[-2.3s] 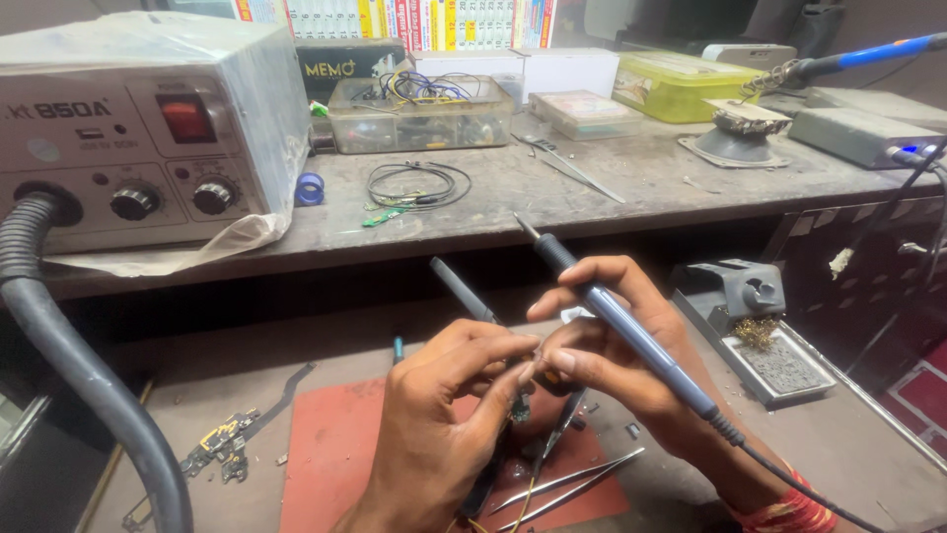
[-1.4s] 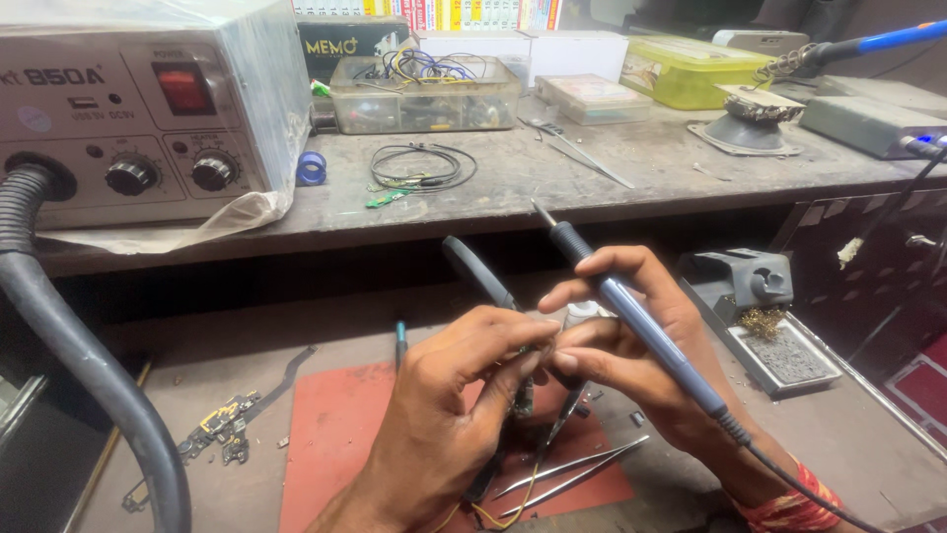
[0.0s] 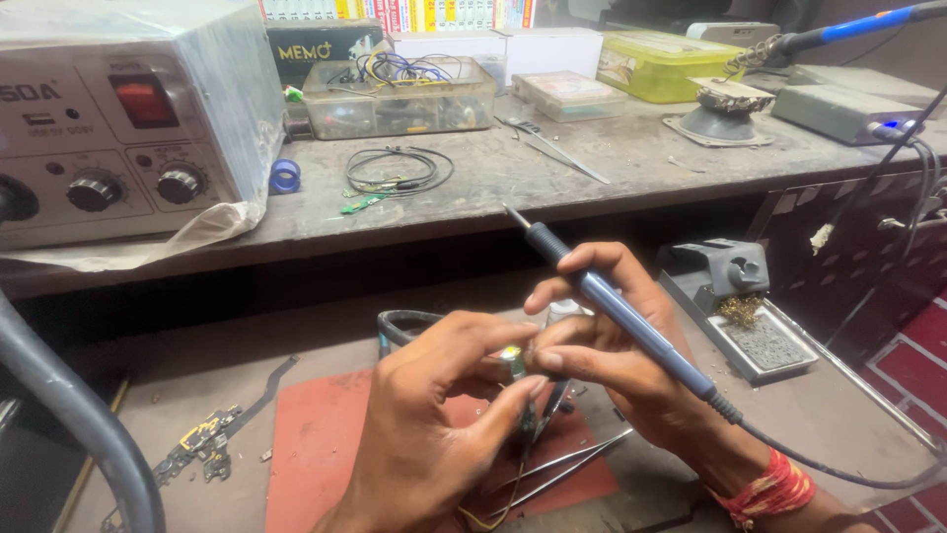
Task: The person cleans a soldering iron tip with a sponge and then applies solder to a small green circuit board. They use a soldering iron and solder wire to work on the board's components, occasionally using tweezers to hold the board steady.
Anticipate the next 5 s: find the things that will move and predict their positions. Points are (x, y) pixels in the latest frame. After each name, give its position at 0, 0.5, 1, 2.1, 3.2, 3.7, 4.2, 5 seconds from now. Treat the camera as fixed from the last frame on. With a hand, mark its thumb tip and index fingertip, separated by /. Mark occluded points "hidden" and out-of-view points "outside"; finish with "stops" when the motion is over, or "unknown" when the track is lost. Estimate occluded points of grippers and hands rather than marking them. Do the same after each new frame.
blue-grey soldering iron: (624, 317) (621, 316) (618, 317) (601, 341) (655, 294) stops
small green circuit board: (527, 416) (520, 415) (518, 402) (515, 380) (541, 327) (544, 325) (548, 330) (551, 335)
black neckband earphones: (402, 320) (406, 312) (406, 312) (433, 316) (465, 320) stops
left hand: (538, 391)/(539, 332) (527, 379)/(540, 349) (521, 370)/(527, 354) (495, 343)/(502, 339) (503, 347)/(507, 343) (515, 364)/(520, 352) (520, 369)/(527, 359) (528, 384)/(540, 373)
right hand: (552, 353)/(561, 266) (552, 353)/(558, 270) (547, 354)/(557, 271) (516, 415)/(548, 288) (579, 314)/(605, 246) (583, 309)/(608, 242) stops

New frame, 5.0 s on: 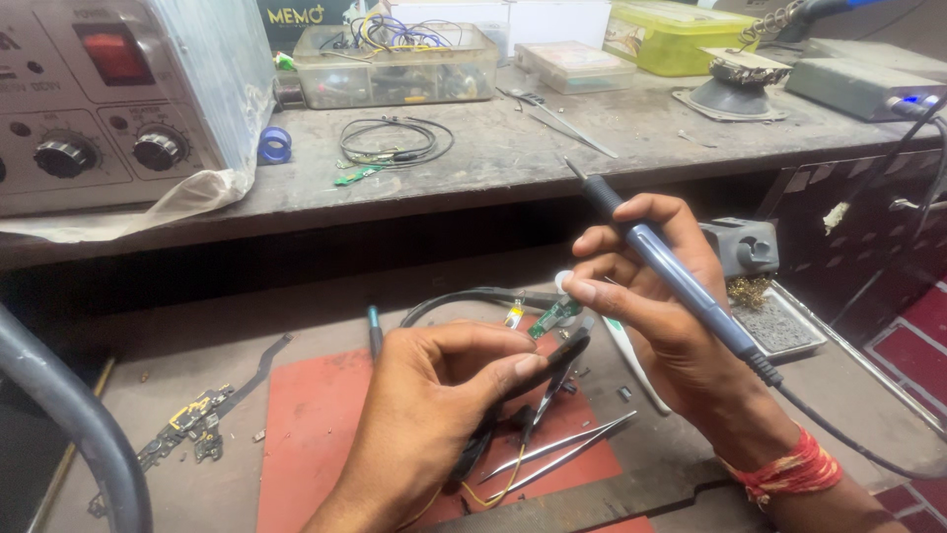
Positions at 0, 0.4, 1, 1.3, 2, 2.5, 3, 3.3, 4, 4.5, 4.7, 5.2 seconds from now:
blue-grey soldering iron: (672, 271) (671, 270) (668, 269) (665, 271) (657, 277) (653, 283) (639, 287) (636, 289) (627, 300) (624, 300) (620, 304) (616, 303)
small green circuit board: (555, 314) (555, 317) (555, 320) (553, 326) (550, 332) (544, 321) (542, 317) (540, 319) (536, 326) (530, 325) stops
left hand: (531, 366)/(544, 354) (531, 364)/(541, 362) (529, 359)/(541, 365) (525, 361)/(537, 362) (531, 369)/(540, 372) (527, 365)/(534, 366) (528, 362)/(535, 364) (529, 366)/(537, 367) stops
right hand: (587, 287)/(620, 216) (589, 291)/(620, 216) (584, 292)/(615, 215) (582, 296)/(609, 220) (575, 297)/(606, 221) (573, 311)/(605, 227) (556, 332)/(592, 232) (553, 335)/(586, 236) (547, 347)/(577, 253) (549, 350)/(575, 257) stops

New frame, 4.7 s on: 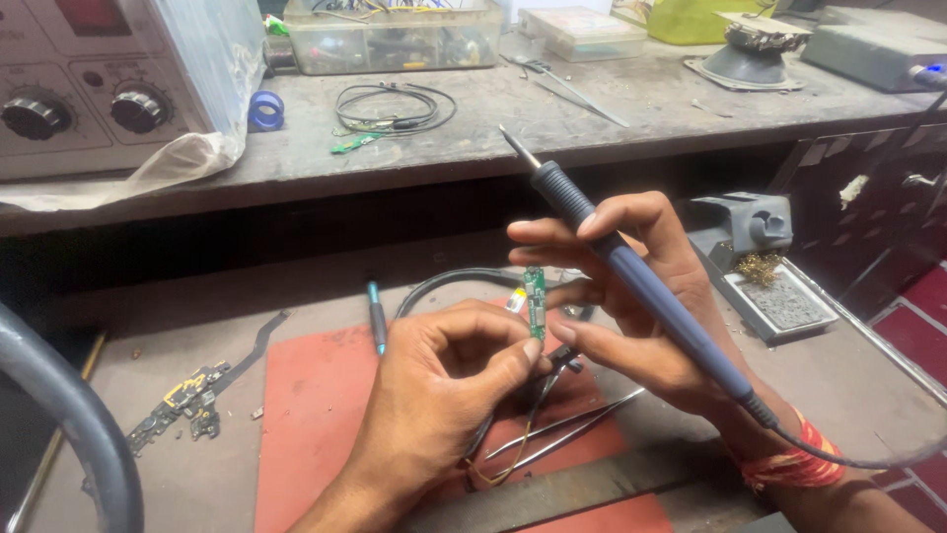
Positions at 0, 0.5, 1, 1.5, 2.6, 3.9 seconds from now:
right hand: (560, 327)/(587, 229) (558, 325)/(585, 230) (556, 327)/(586, 230) (552, 334)/(581, 236) (547, 334)/(575, 240) (548, 337)/(573, 242)

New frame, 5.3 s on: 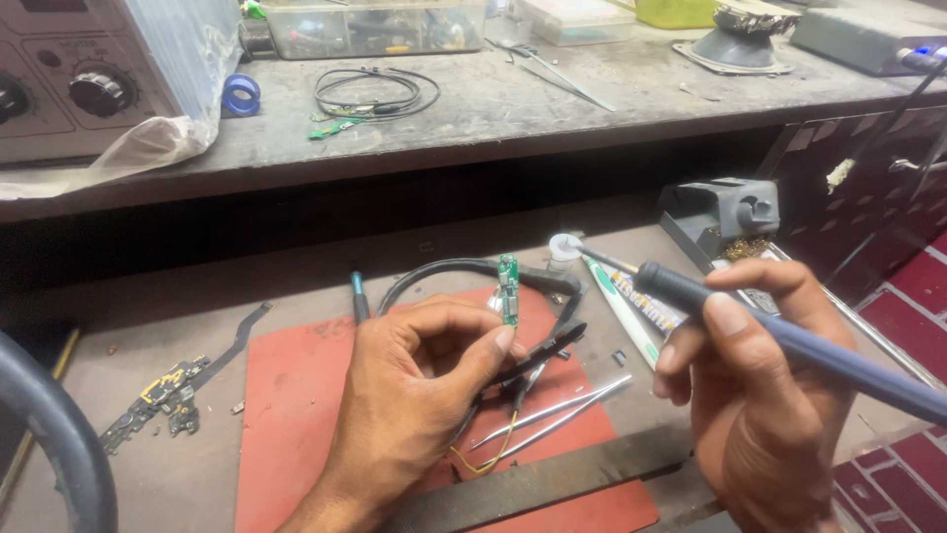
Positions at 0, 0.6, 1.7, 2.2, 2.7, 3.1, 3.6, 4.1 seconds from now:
blue-grey soldering iron: (769, 332) (747, 360) (725, 368) (725, 370) (726, 376) stops
right hand: (728, 310)/(715, 282) (699, 332)/(674, 324) (679, 359)/(655, 336) (672, 360)/(652, 337) (667, 365)/(651, 337) (660, 372)/(647, 340) (672, 369)/(655, 340) (669, 372)/(651, 343)

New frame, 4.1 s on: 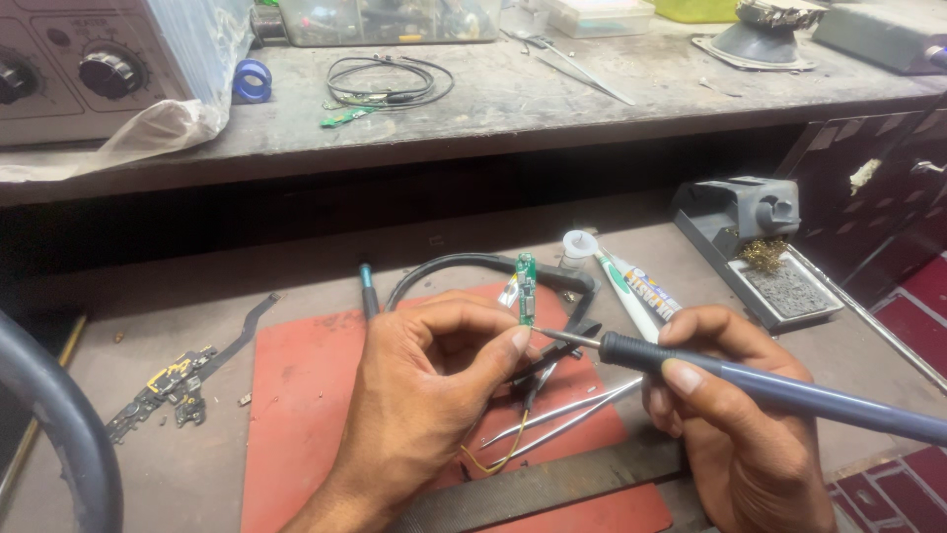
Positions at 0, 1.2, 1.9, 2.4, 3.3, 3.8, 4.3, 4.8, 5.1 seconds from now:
blue-grey soldering iron: (746, 381) (745, 381) (760, 368) (779, 356) (862, 197) (765, 295) (732, 301) (724, 295) (723, 295)
small green circuit board: (527, 289) (528, 290) (531, 292) (564, 308) (561, 307) (560, 305) (573, 310) stops
left hand: (524, 337)/(537, 341) (525, 339)/(535, 340) (525, 342)/(535, 344) (549, 357)/(556, 359) (551, 359)/(557, 364) (548, 356)/(554, 362) (552, 363)/(560, 370) (562, 378)/(565, 378) (557, 371)/(556, 372)
right hand: (688, 373)/(668, 342) (691, 373)/(672, 340) (729, 348)/(705, 312) (723, 333)/(698, 295) (868, 169)/(767, 268) (645, 281)/(650, 227) (584, 299)/(602, 233) (584, 296)/(600, 230) (584, 296)/(605, 223)

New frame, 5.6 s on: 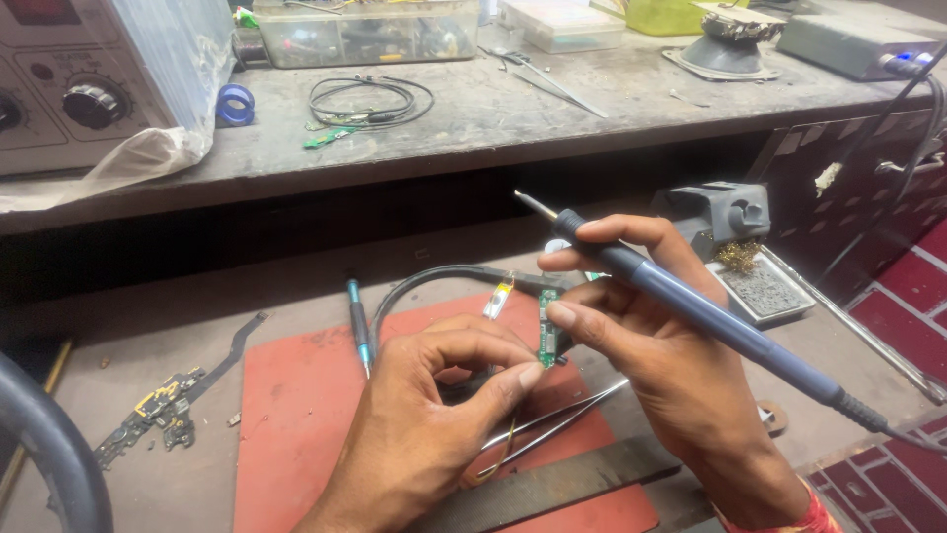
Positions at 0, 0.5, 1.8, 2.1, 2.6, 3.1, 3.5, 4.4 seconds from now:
blue-grey soldering iron: (692, 306) (692, 311) (758, 345) (748, 370) (745, 383) (739, 393) (732, 393) (729, 387)
small green circuit board: (547, 327) (542, 333) (511, 308) stops
left hand: (530, 377)/(533, 382) (531, 378)/(531, 392) (509, 353)/(515, 359) (510, 359)/(516, 353) (514, 360)/(520, 369) stops
right hand: (561, 311)/(580, 234) (561, 314)/(575, 241) (671, 319)/(656, 328) (662, 348)/(645, 345) (658, 369)/(644, 352) (643, 395)/(645, 367) (655, 409)/(652, 377) (651, 405)/(643, 376)

